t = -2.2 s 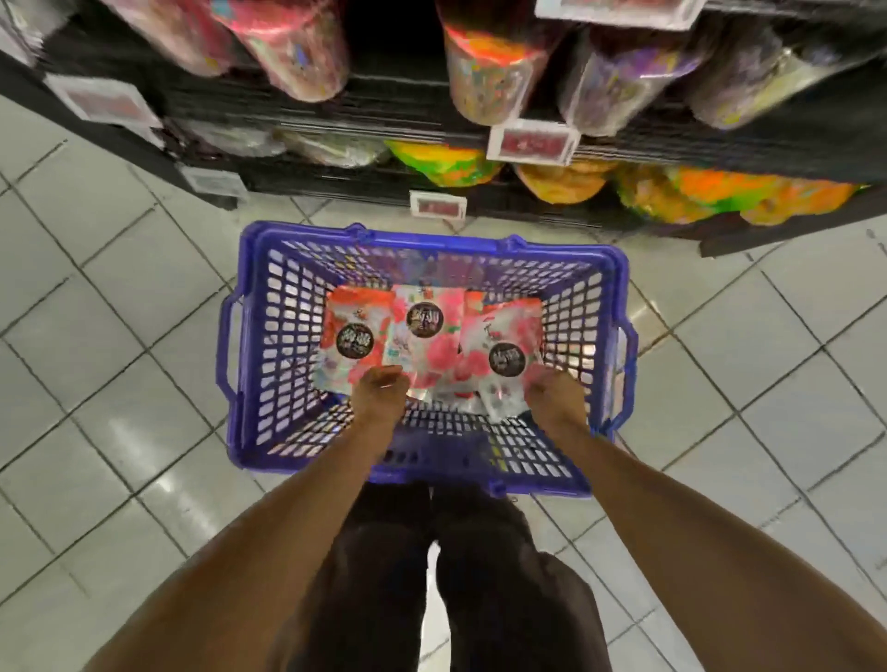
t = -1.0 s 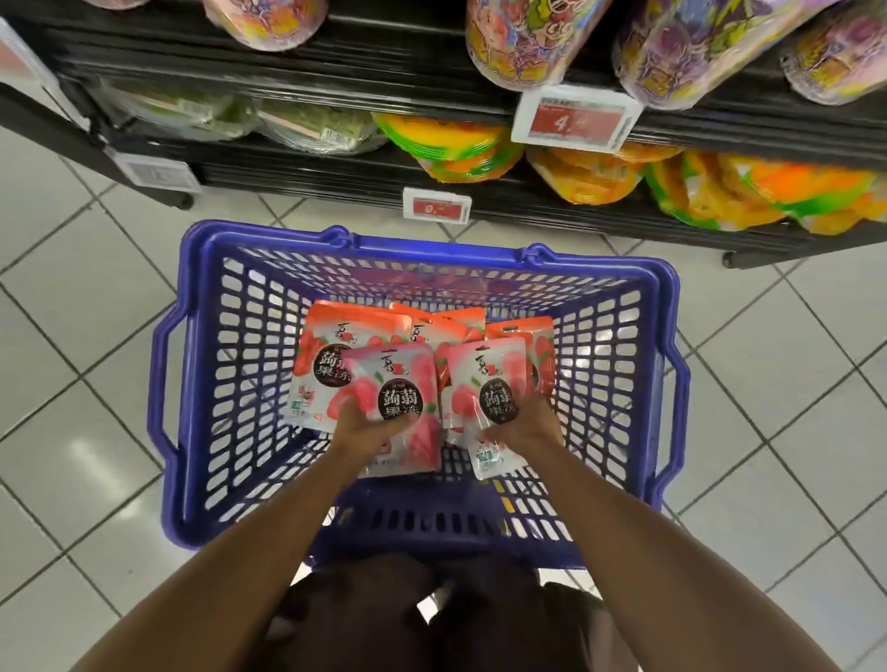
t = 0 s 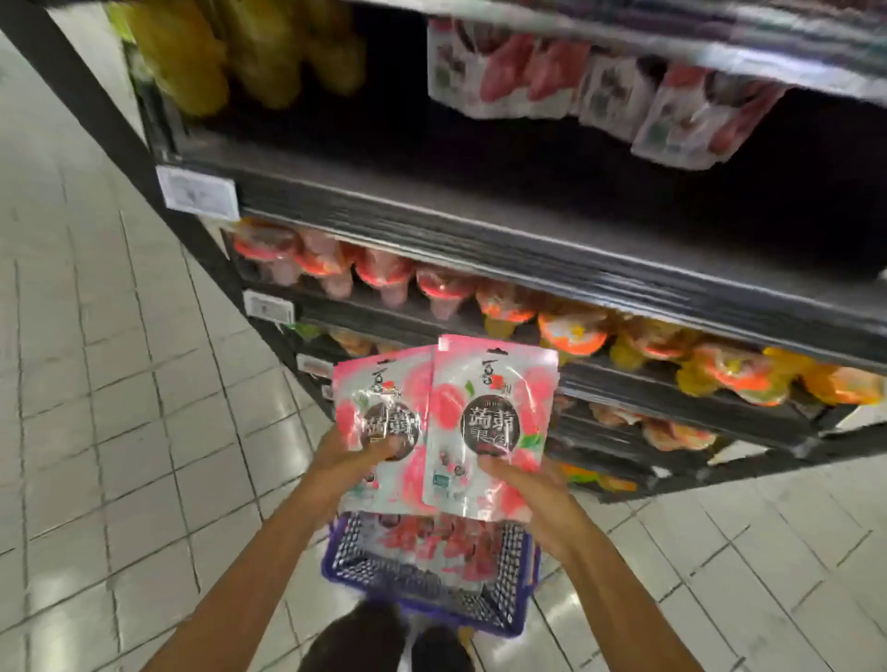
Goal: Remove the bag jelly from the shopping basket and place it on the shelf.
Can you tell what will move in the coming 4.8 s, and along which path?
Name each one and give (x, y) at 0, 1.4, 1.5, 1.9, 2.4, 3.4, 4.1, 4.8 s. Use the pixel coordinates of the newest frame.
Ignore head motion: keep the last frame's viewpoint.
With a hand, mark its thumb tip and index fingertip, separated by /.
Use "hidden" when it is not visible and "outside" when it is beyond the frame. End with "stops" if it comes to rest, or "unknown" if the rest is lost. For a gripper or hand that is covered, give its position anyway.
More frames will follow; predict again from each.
pink peach jelly pouch: (383, 430) outside outside outside outside outside outside outside
pink peach jelly pouch: (489, 427) outside outside outside outside outside stops
left hand: (401, 441)/(382, 418) outside outside outside outside outside outside outside
right hand: (474, 471)/(482, 441) outside outside outside outside outside outside outside

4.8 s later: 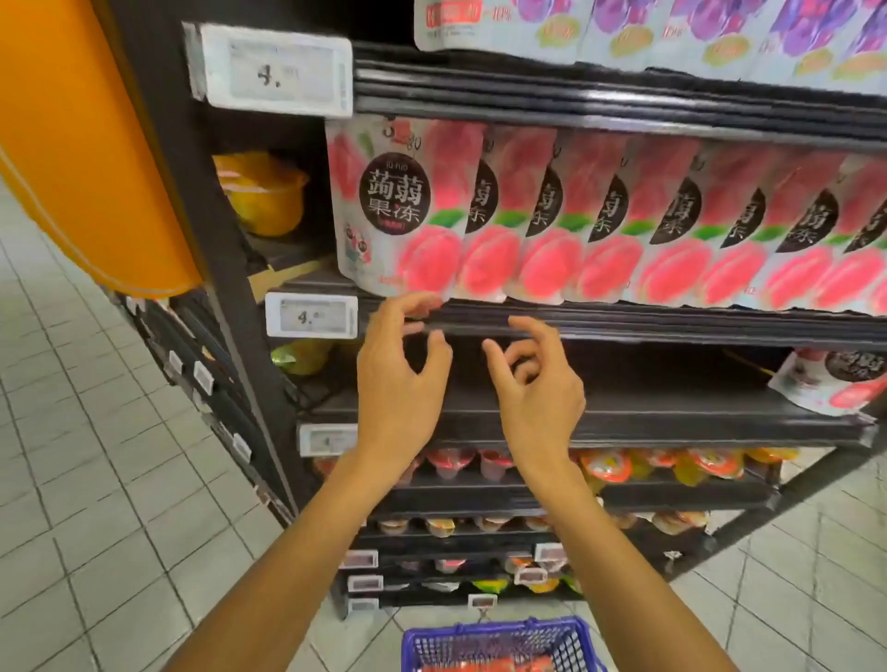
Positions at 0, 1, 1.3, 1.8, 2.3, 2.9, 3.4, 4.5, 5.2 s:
red strawberry jelly pouch: hidden outside outside outside outside (649, 538) (775, 486) (748, 421) (749, 424)
red strawberry jelly pouch: hidden outside outside outside (575, 660) (778, 545) outside (853, 389) (819, 386)
left hand: (437, 331)/(437, 297) outside outside outside outside/(497, 666) (644, 542)/(613, 510) (783, 491)/(738, 445) (753, 415)/(726, 399) (761, 418)/(725, 402)
right hand: (492, 339)/(514, 318) outside outside outside outside (749, 573)/(749, 566) (878, 528)/(870, 505) (832, 384)/(863, 367) (807, 414)/(829, 400)

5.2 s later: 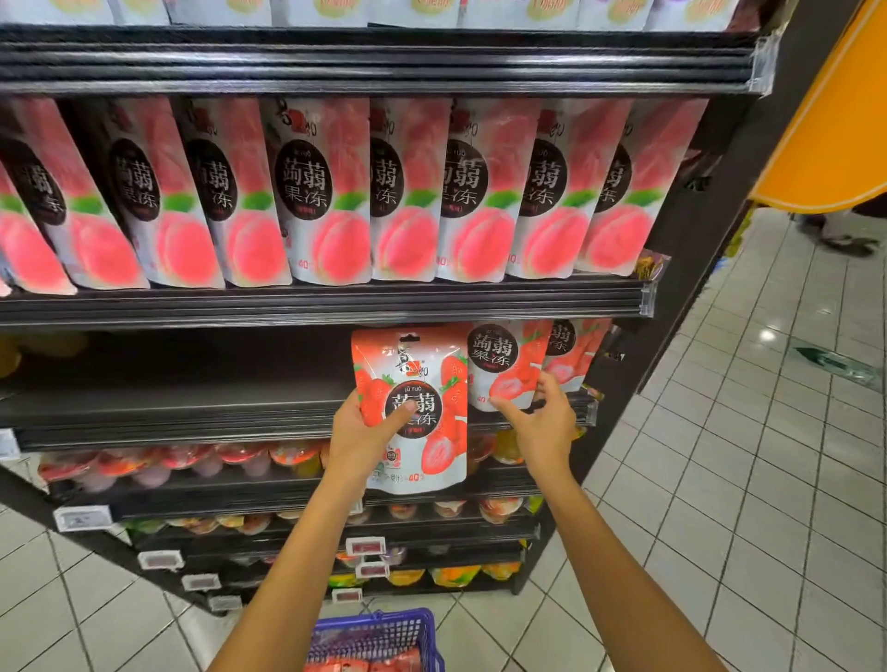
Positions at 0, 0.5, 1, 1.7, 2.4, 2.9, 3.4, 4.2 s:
red strawberry jelly pouch: (412, 409) (425, 408) (452, 377) (456, 361) (447, 357) stops
left hand: (413, 403)/(395, 387) (426, 403)/(405, 386) (418, 370)/(387, 357) (443, 396)/(427, 360) (393, 453)/(404, 437) (283, 669)/(288, 660) outside outside
right hand: (491, 394)/(516, 378) (510, 379)/(530, 378) (456, 384)/(467, 370) (479, 395)/(481, 376) (465, 453)/(463, 432) (380, 657)/(383, 637) outside outside

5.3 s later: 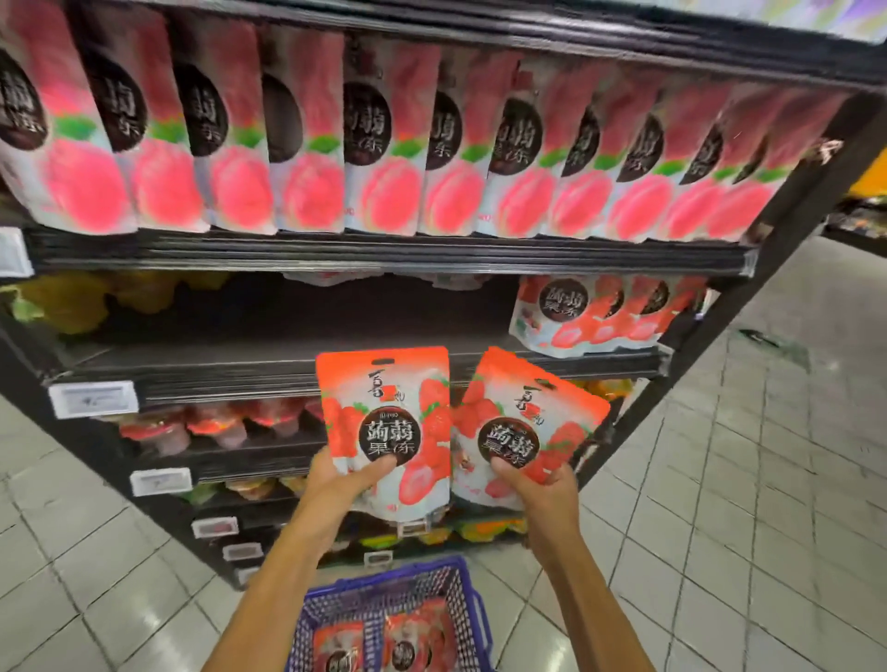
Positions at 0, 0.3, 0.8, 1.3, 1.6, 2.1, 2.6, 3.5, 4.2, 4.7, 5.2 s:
red strawberry jelly pouch: (387, 431) (424, 393) (449, 367) (460, 377) (468, 374) (489, 364) (509, 336) (510, 310) (487, 300) stops
red strawberry jelly pouch: (518, 434) (530, 382) (527, 331) (523, 324) (522, 322) (525, 319) (531, 311) stops
left hand: (397, 464)/(387, 442) (423, 427)/(412, 411) (439, 403)/(422, 385) (447, 412)/(426, 393) (451, 408)/(434, 389) (465, 400)/(450, 381) (471, 360)/(450, 347) (465, 366)/(460, 336) (366, 621)/(370, 615) outside outside
right hand: (487, 467)/(510, 476) (514, 404)/(533, 396) (511, 337)/(531, 326) (511, 349)/(533, 328) (517, 352)/(531, 350) (523, 343)/(548, 334) (488, 359)/(492, 347) (522, 354)/(522, 342) (453, 584)/(443, 576) (425, 654)/(419, 651) (395, 661)/(408, 662)

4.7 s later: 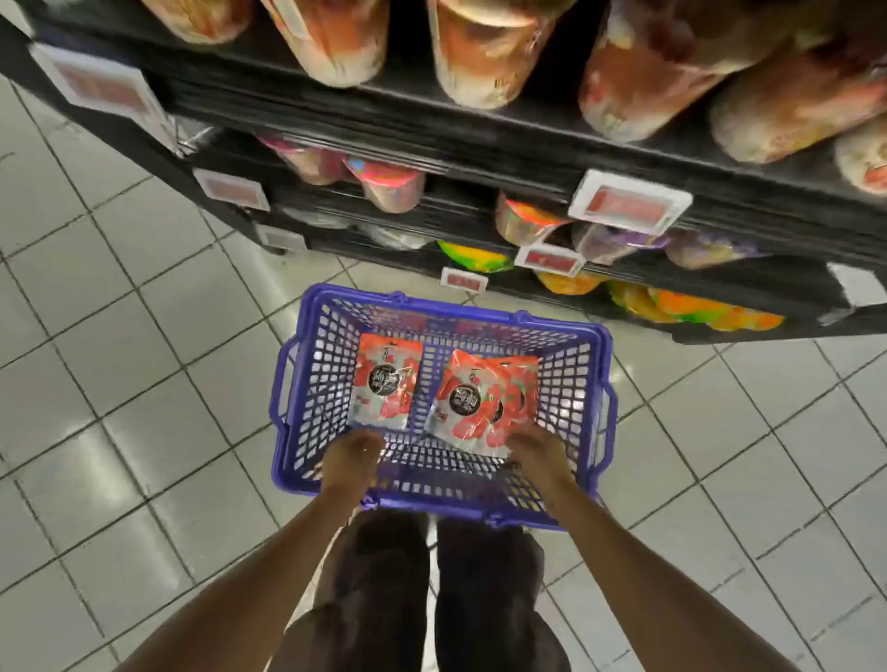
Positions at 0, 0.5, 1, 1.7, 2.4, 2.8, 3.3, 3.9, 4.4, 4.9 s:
red strawberry jelly pouch: (385, 381) (386, 378) (412, 389) hidden hidden hidden hidden hidden hidden hidden
red strawberry jelly pouch: (466, 400) (462, 399) (486, 396) hidden hidden hidden hidden hidden hidden hidden
left hand: (381, 441)/(384, 446) (388, 401)/(363, 388) (420, 424)/(401, 406) unknown
right hand: (504, 444)/(497, 437) (453, 404)/(468, 408) (479, 414)/(485, 407) unknown

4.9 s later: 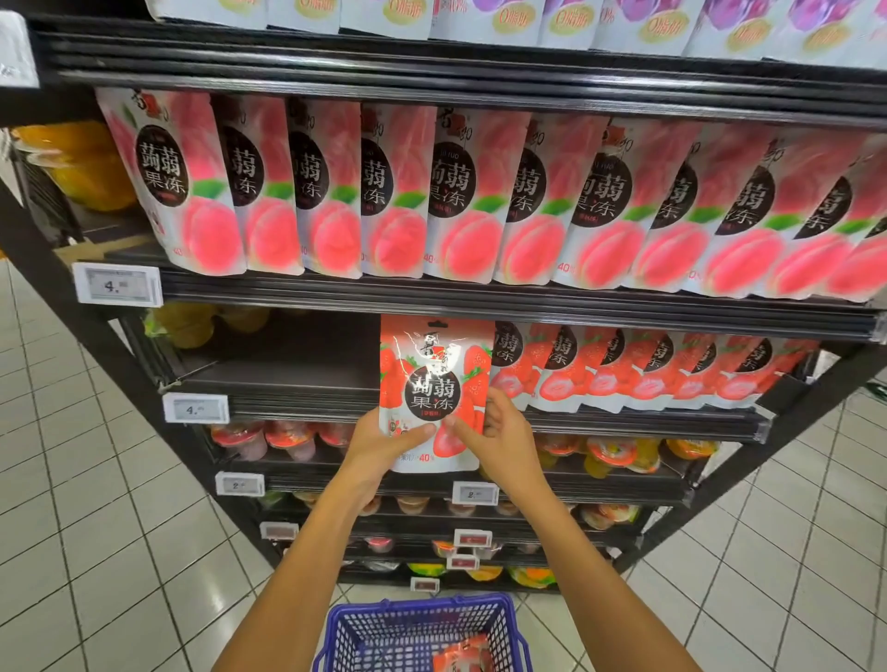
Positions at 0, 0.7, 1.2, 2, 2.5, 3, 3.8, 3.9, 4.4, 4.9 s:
red strawberry jelly pouch: (434, 394) (462, 362) (462, 355) stops
red strawberry jelly pouch: (460, 658) (460, 658) (460, 658) (460, 658) (460, 658) outside (417, 657) (413, 638) (358, 522) (381, 472)
red strawberry jelly pouch: hidden hidden hidden hidden (479, 655) (479, 655) (461, 654) (463, 636) (441, 509) (488, 466)
left hand: (436, 430)/(424, 407) (449, 405)/(450, 376) (444, 409)/(446, 385) (410, 627)/(418, 620) outside outside outside (420, 671)/(406, 661) (374, 567)/(365, 536) (398, 512)/(386, 489)
right hand: (450, 413)/(459, 393) (488, 396)/(493, 361) (491, 410)/(490, 400) (500, 619)/(497, 614) outside outside (468, 663)/(461, 671) (471, 639)/(466, 647) (414, 557)/(436, 545) (457, 508)/(477, 511)

